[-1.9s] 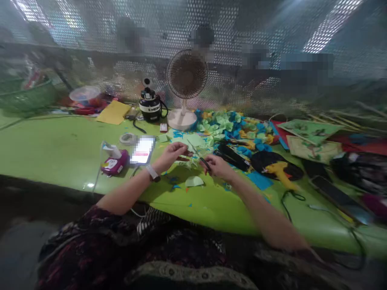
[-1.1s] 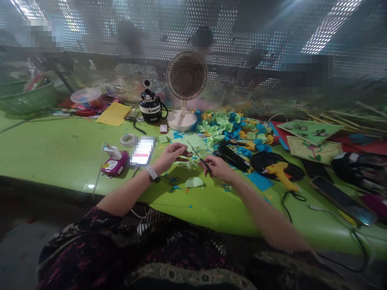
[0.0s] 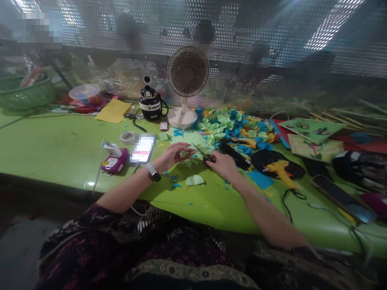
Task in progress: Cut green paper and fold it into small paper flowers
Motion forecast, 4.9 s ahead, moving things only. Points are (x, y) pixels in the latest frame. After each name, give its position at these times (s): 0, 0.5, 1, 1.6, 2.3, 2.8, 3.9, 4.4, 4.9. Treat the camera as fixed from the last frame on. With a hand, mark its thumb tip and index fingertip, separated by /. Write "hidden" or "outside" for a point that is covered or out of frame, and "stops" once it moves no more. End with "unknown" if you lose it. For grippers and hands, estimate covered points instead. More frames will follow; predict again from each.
black-handled scissors: (204, 155) (206, 158) (204, 160) hidden hidden (207, 164) stops
light green paper flower piece: (185, 153) (184, 152) (183, 158) (186, 161) (198, 159) (202, 157) (198, 160) stops
left hand: (187, 147)/(189, 145) (185, 156)/(191, 146) (186, 165)/(185, 162) (194, 165)/(202, 159) (199, 166)/(194, 168) (194, 178)/(192, 173) (198, 162)/(198, 158) stops
right hand: (207, 161)/(210, 161) (208, 164)/(212, 162) (208, 161)/(210, 162) (200, 168)/(198, 168) (200, 159)/(204, 160) (204, 154)/(205, 156) (201, 158)/(204, 160) stops

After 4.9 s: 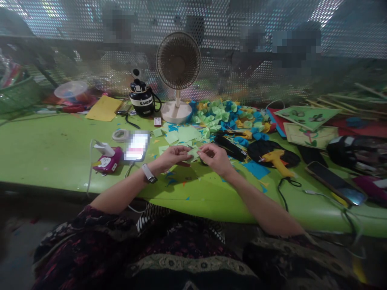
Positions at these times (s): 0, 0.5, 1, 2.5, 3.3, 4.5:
black stapler: (230, 147) (230, 147) (230, 147) (230, 147) (230, 147) (201, 166)
light green paper flower piece: (193, 153) (193, 153) (194, 153) (194, 150) (188, 151) (187, 159)
left hand: (193, 157)/(192, 153) (193, 158)/(192, 153) (193, 158)/(191, 153) (191, 153)/(187, 152) (186, 153)/(181, 151) (186, 161)/(184, 159)
right hand: (196, 152)/(201, 155) (197, 152)/(201, 156) (197, 153)/(202, 156) (196, 151)/(202, 145) (219, 136)/(221, 132) (205, 169)/(200, 161)

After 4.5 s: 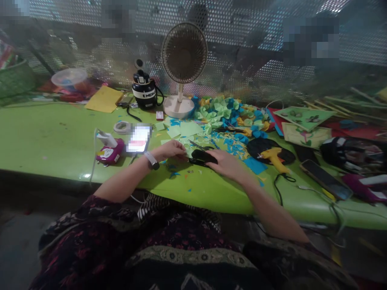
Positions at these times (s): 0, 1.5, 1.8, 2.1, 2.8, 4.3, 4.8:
left hand: (188, 155)/(185, 153) (189, 159)/(187, 156) (189, 159)/(187, 154) (189, 159)/(187, 154) (189, 158)/(188, 154) (220, 148)/(209, 153) unknown
right hand: (206, 163)/(202, 156) (178, 141)/(183, 132) stops

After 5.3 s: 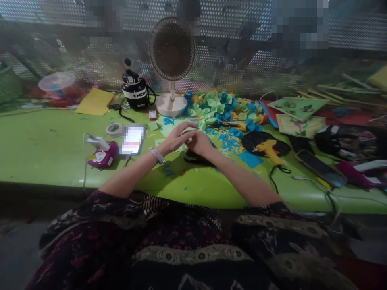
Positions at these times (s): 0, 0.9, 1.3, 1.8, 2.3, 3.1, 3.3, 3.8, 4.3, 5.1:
black stapler: (200, 158) (216, 143) (222, 137) (225, 136) stops
left hand: (196, 133)/(197, 131) (186, 148)/(186, 143) (187, 144)/(184, 144) (188, 145)/(186, 146) (188, 146)/(187, 147) (188, 147)/(187, 147) (188, 147)/(186, 148) (189, 148)/(186, 150) (191, 150)/(188, 155) (191, 150)/(184, 155)
right hand: (184, 138)/(184, 136) (209, 142)/(207, 135) (216, 133)/(216, 128) (198, 142)/(195, 142) (197, 144)/(194, 143) (197, 146)/(194, 145) (197, 145)/(194, 145) (195, 149)/(192, 147) (190, 153)/(184, 147) (190, 153)/(186, 149)

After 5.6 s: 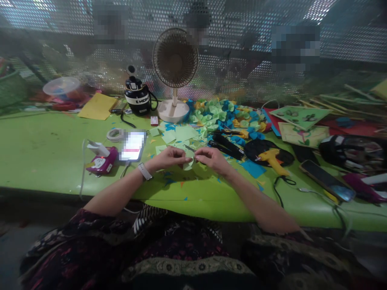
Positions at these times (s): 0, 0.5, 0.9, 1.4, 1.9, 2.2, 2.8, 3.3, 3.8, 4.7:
light green paper flower piece: (189, 159) (189, 151) stops
left hand: (193, 161)/(182, 165) (188, 157)/(191, 145) (187, 149)/(191, 146) (187, 151)/(191, 147) (187, 151)/(191, 147) (188, 153)/(192, 148) (187, 152)/(192, 147) (187, 153)/(192, 148) (187, 154)/(192, 149) (189, 154)/(192, 146)
right hand: (194, 158)/(194, 159) (195, 154)/(196, 155) (194, 156)/(195, 159) (194, 153)/(198, 159) (195, 154)/(198, 160) (196, 153)/(199, 160) (196, 153)/(197, 160) (196, 154)/(197, 160) (195, 155)/(199, 161) (196, 155)/(193, 148)

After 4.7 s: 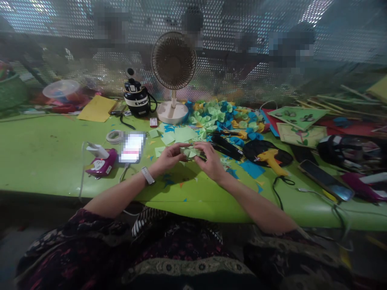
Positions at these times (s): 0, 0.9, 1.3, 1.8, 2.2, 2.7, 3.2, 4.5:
left hand: (188, 155)/(191, 147) (188, 155)/(187, 144) (186, 154)/(187, 145) (185, 153)/(187, 150) (184, 151)/(187, 141) (182, 145)/(186, 141) (182, 146)/(186, 144) (183, 151)/(184, 148)

